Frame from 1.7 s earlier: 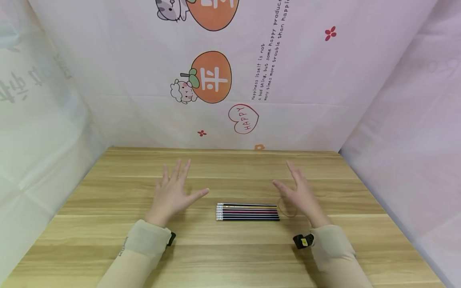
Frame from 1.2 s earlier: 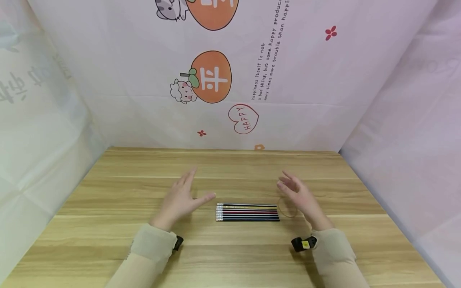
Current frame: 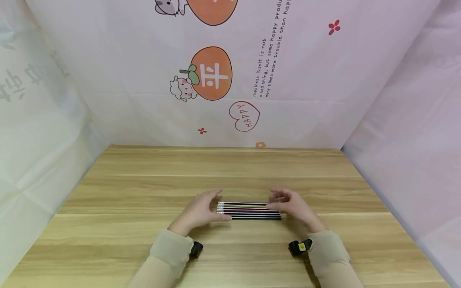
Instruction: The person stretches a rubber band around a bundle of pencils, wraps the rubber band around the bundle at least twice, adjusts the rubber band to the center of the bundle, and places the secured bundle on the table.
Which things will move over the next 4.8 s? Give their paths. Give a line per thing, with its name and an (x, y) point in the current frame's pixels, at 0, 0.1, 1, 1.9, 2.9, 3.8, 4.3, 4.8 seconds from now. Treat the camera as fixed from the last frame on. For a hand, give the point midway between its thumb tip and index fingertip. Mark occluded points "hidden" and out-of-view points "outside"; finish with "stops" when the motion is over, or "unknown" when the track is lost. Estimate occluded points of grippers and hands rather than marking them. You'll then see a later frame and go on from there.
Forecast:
bundle of pencils: (249, 211) (249, 211) (249, 211) (249, 210) (249, 211) (248, 200) stops
left hand: (231, 203) (231, 205) (230, 211) (230, 217) (229, 218) (234, 204) (236, 192) (236, 193)
right hand: (273, 198) (273, 199) (272, 211) (272, 212) (271, 214) (272, 200) (272, 195) (267, 195)

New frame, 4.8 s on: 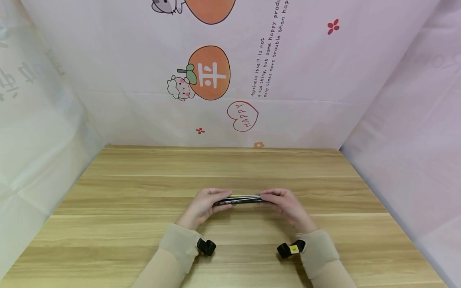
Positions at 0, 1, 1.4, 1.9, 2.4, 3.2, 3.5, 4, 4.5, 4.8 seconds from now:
tan rubber band: hidden (288, 207) (288, 207) (288, 207) (287, 207) (295, 192) (287, 192) (275, 193) (268, 192) (267, 194)
right hand: (265, 196) (288, 187) (299, 194) (298, 203) (301, 203) (299, 186) (293, 186) (279, 185) (266, 192) (264, 194)

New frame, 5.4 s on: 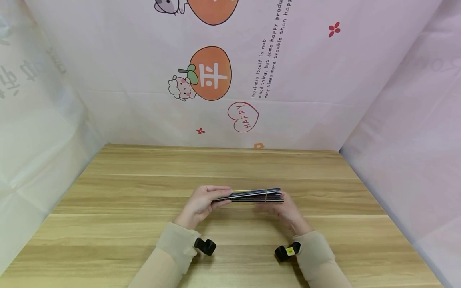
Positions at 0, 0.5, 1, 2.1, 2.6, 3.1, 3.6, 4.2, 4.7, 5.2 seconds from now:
tan rubber band: (266, 198) (268, 196) (263, 183) (268, 198) (273, 205) (270, 192) (266, 185) (269, 182) (263, 187) (260, 191)
left hand: (233, 191) (235, 192) (232, 186) (236, 192) (239, 196) (237, 190) (233, 185) (233, 183) (229, 182) (226, 184)
right hand: (263, 197) (270, 184) (279, 180) (269, 185) (267, 189) (266, 188) (272, 184) (282, 177) (271, 182) (266, 192)

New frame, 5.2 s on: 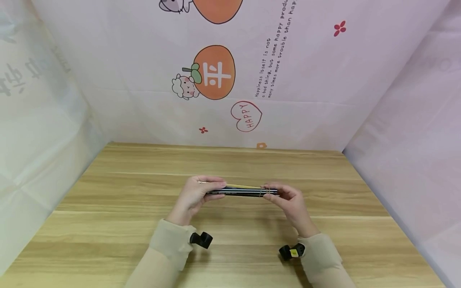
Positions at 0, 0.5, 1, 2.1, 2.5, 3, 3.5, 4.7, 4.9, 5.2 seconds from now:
bundle of pencils: (243, 191) (242, 188) (248, 196) stops
tan rubber band: (263, 191) (262, 188) (263, 196) (264, 196) (261, 197) (260, 200) (258, 201) (253, 199) stops
left hand: (229, 183) (229, 182) (238, 189) (240, 191) (242, 191) (244, 193) (247, 194) (242, 190) stops
right hand: (269, 192) (273, 188) (262, 196) (264, 196) (261, 199) (262, 202) (257, 202) (263, 198) (266, 194) (266, 190)

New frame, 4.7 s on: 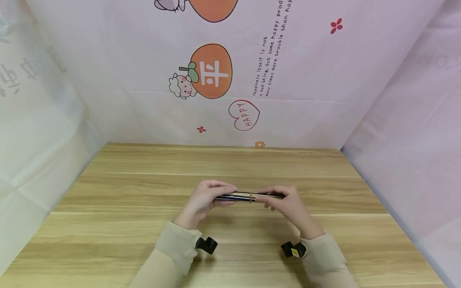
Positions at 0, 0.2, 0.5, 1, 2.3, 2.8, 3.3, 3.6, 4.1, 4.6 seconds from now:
bundle of pencils: (249, 197) (248, 196) (248, 197) (247, 198) (245, 196) (244, 196) (243, 199) (244, 197) (238, 193) (237, 200)
tan rubber band: (251, 198) (249, 196) (250, 197) (249, 199) (248, 196) (247, 197) (247, 200) (247, 198) (243, 194) (241, 201)
left hand: (239, 189) (239, 187) (241, 186) (239, 184) (234, 183) (234, 184) (235, 187) (235, 191) (226, 193) (226, 199)
right hand: (261, 197) (263, 192) (263, 188) (263, 190) (270, 192) (264, 190) (261, 193) (260, 195) (263, 194) (261, 198)

